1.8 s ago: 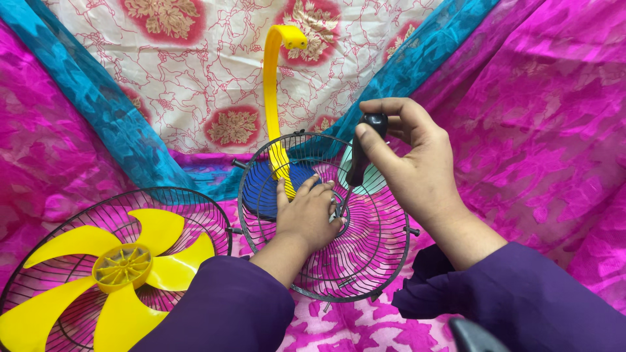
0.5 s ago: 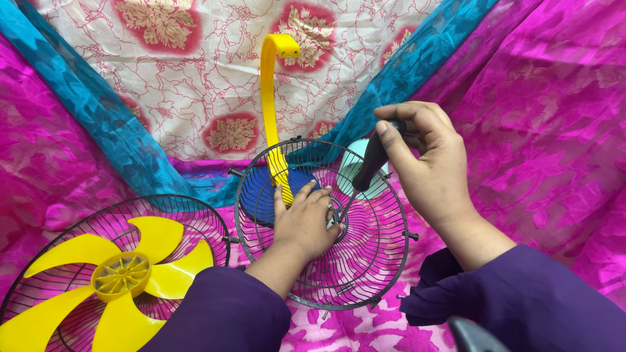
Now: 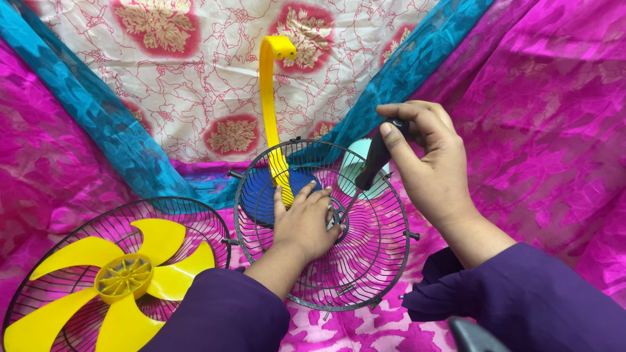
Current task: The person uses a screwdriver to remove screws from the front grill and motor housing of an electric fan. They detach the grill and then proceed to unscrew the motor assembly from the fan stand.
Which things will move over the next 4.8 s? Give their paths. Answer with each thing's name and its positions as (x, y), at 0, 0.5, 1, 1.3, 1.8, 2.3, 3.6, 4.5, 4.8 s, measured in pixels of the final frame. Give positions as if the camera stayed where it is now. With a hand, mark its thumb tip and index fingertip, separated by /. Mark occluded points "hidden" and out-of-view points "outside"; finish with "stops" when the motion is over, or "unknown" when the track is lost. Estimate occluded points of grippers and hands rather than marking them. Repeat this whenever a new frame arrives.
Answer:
black-handled screwdriver: (370, 170) (355, 174) (352, 172) (355, 173) (363, 173) (366, 173) (419, 197) (405, 227) (403, 236)
right hand: (386, 129)/(384, 112) (358, 139)/(357, 120) (363, 131)/(362, 118) (361, 130)/(367, 115) (372, 129)/(377, 117) (381, 134)/(376, 117) (455, 200)/(473, 200) (405, 246)/(416, 211) (392, 247)/(405, 200)

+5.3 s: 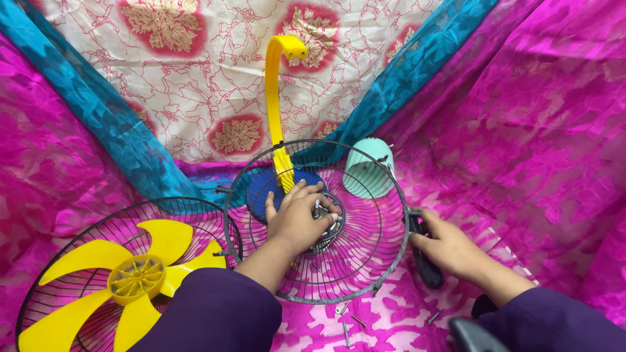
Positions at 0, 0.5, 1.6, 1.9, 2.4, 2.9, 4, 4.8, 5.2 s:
black-handled screwdriver: (415, 238) (395, 268) (371, 279) stops
black wire fan grill with ring hub: (317, 221) (308, 218) (303, 219) (306, 220) (311, 225) (299, 203) (119, 266) (127, 285) (127, 285)
metal fan motor: (324, 225) (322, 223) (325, 221) (311, 225) stops
short silver screw: hidden hidden hidden hidden (245, 182) hidden hidden (75, 215) (253, 220)
left hand: (336, 220)/(334, 213) (326, 217)/(325, 210) (325, 208)/(316, 205) (310, 181)/(305, 187) (244, 180)/(247, 181) (158, 238)/(155, 233) outside (70, 221)/(58, 212) (245, 227)/(230, 209)
right hand: (410, 236)/(406, 213) (391, 278)/(394, 248) (318, 254)/(334, 202) (322, 255)/(337, 201) (375, 201)/(384, 177) (369, 163)/(371, 149) (195, 221)/(197, 202) (196, 210)/(199, 193) (260, 216)/(256, 217)

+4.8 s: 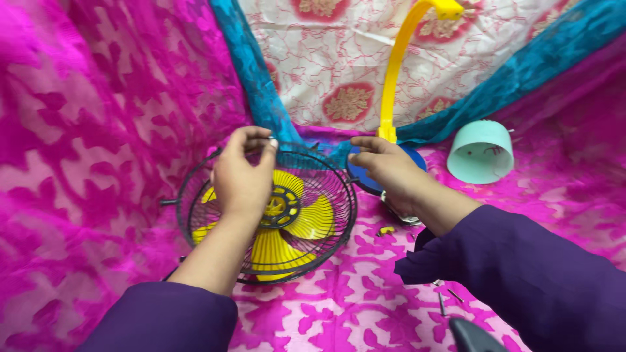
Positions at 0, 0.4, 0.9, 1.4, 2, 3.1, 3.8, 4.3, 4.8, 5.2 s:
black-handled screwdriver: (564, 256) (564, 256) (564, 256) (579, 245) (583, 225) (624, 194) outside outside stops
metal fan motor: (403, 211) (403, 211) (386, 211) (385, 209) (378, 210) (393, 211) stops
short silver screw: (272, 140) (409, 177) (467, 248) (470, 253) stops
left hand: (273, 143)/(264, 134) (408, 180)/(396, 161) (445, 205)/(440, 171) (437, 190)/(436, 184) (445, 189)/(437, 179) (452, 238)/(447, 185) (448, 239)/(444, 182) (452, 240)/(443, 184) (447, 238)/(445, 183) (446, 238)/(444, 183)
right hand: (352, 157)/(350, 144) (418, 174)/(406, 176) (474, 248)/(471, 244) (487, 259)/(487, 236) (520, 230)/(506, 216) (578, 160)/(600, 141) (568, 148)/(591, 125) (558, 137)/(559, 128) (562, 141)/(569, 120) (569, 138)/(567, 120)

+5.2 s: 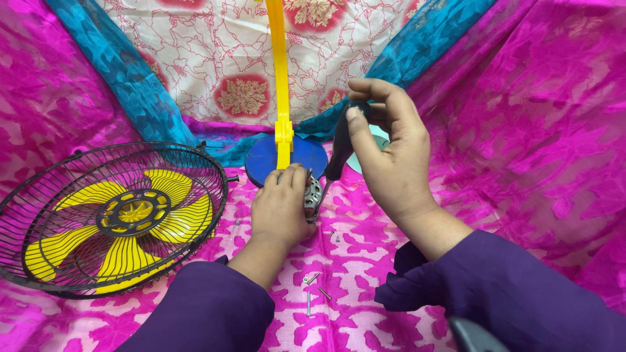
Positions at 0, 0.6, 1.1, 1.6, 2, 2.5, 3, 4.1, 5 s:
left hand: (312, 226)/(303, 170) (312, 226)/(303, 170) (312, 226)/(303, 169) (311, 224)/(302, 169) (311, 225)/(302, 168) (310, 225)/(303, 168) (312, 226)/(303, 168) (322, 218)/(302, 168) (319, 218)/(301, 164)
right hand: (355, 112)/(354, 94) (356, 122)/(356, 100) (346, 121)/(355, 104) (341, 114)/(349, 98) (346, 111)/(349, 96) (341, 114)/(342, 97) (346, 107)/(345, 97) (352, 112)/(346, 97) (353, 113)/(348, 98)

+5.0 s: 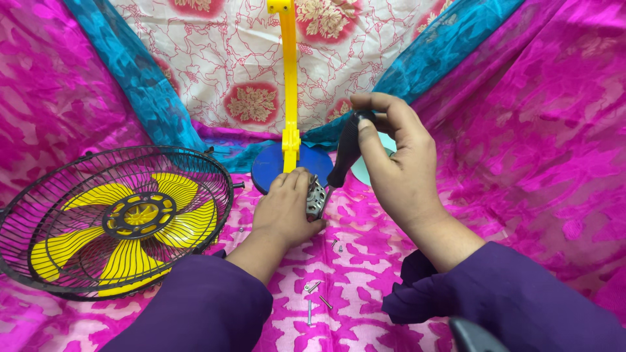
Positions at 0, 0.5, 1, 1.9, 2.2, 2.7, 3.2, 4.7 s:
right hand: (363, 125)/(358, 109) (356, 127)/(350, 105) (347, 130)/(354, 113) (355, 127)/(351, 112) (364, 127)/(354, 108) (359, 131)/(355, 111) (350, 130)/(350, 110) (353, 125)/(349, 113)

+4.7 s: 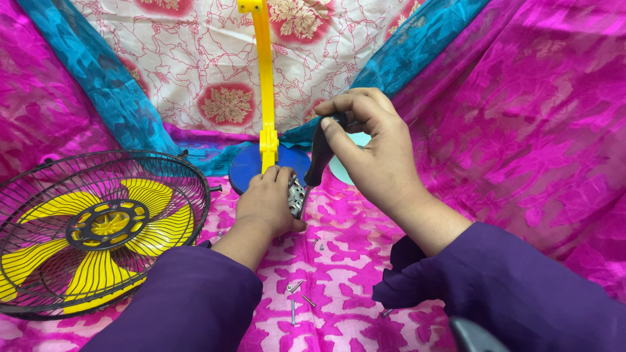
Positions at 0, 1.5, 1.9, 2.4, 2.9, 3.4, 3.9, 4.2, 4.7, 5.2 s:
black-handled screwdriver: (317, 168) (313, 162) (309, 162) (213, 120) (220, 146) (214, 144) stops
metal fan motor: (295, 198) (296, 202) (289, 198) (249, 186) (244, 193) stops
left hand: (302, 232)/(289, 169) (297, 231)/(287, 172) (295, 232)/(288, 172) (263, 216)/(243, 160) (253, 224)/(240, 165) stops
right hand: (329, 123)/(324, 111) (340, 124)/(333, 105) (333, 114)/(334, 100) (207, 101)/(215, 66) (230, 98)/(227, 80) (224, 93)/(220, 78) (220, 93)/(224, 81) (221, 87)/(218, 73) (216, 88)/(220, 81) (210, 90)/(216, 78)

